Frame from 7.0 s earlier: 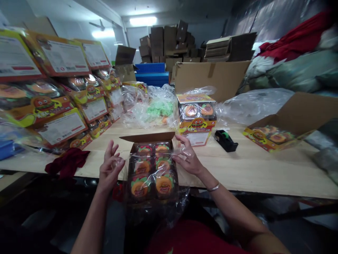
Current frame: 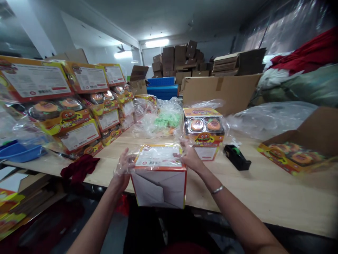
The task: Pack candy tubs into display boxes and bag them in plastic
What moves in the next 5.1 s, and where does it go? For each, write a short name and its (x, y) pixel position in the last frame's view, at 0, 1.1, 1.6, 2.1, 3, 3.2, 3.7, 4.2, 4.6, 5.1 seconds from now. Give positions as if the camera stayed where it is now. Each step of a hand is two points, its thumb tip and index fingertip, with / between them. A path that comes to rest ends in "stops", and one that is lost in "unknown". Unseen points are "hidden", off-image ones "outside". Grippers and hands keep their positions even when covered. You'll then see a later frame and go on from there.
yellow-orange burger candy display box: (159, 176) (142, 170) stops
clear plastic bag: (157, 161) (148, 143) (147, 153) (146, 153) (147, 149) (147, 147) (148, 153) (147, 145) (143, 142) (144, 149)
left hand: (135, 163)/(131, 150) (114, 115)/(117, 122) (119, 115)/(120, 119) (114, 130)/(118, 130) (117, 124)/(117, 127) (113, 117)/(114, 121) (111, 116)/(111, 118) (105, 108)/(106, 111) (100, 108)/(100, 111) (104, 123)/(102, 128)
right hand: (175, 154)/(178, 142) (170, 116)/(173, 120) (124, 128)/(121, 130) (114, 121)/(111, 122) (252, 100)/(252, 108) unknown

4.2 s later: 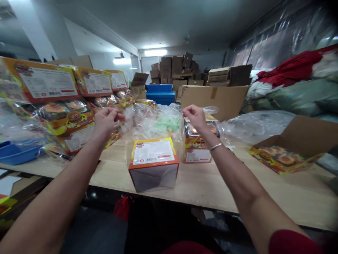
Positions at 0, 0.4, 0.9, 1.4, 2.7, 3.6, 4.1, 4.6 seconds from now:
clear plastic bag: (153, 145) (148, 142) (151, 148) (151, 154) (151, 161) stops
left hand: (117, 110)/(117, 112) (112, 110)/(112, 112) (116, 123)/(114, 128) unknown
right hand: (185, 108)/(187, 111) (179, 107)/(181, 110) (185, 123)/(186, 124) (189, 148)/(186, 148) (176, 164)/(173, 164) (170, 151)/(176, 166) (166, 162)/(174, 170) (179, 157)/(183, 156)

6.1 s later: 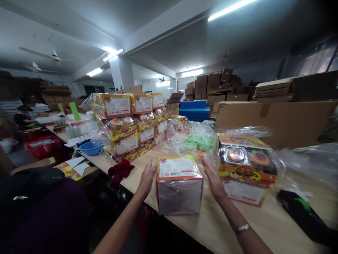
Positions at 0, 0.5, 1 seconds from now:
yellow-orange burger candy display box: (179, 185) (181, 191) (187, 196)
clear plastic bag: (179, 185) (181, 191) (187, 196)
left hand: (156, 165)/(153, 160) (165, 203)/(156, 184) (172, 222)/(166, 200)
right hand: (204, 168)/(201, 161) (211, 204)/(211, 182) (207, 216)/(203, 201)

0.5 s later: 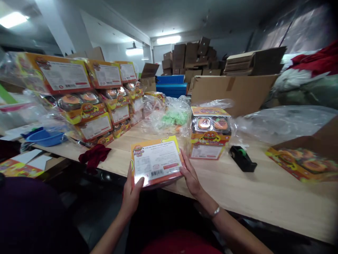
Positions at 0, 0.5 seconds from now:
yellow-orange burger candy display box: (157, 163) (164, 165)
clear plastic bag: (157, 163) (164, 165)
left hand: (141, 176)/(132, 162) (152, 188)/(145, 173)
right hand: (181, 167)/(182, 151) (180, 176)/(177, 166)

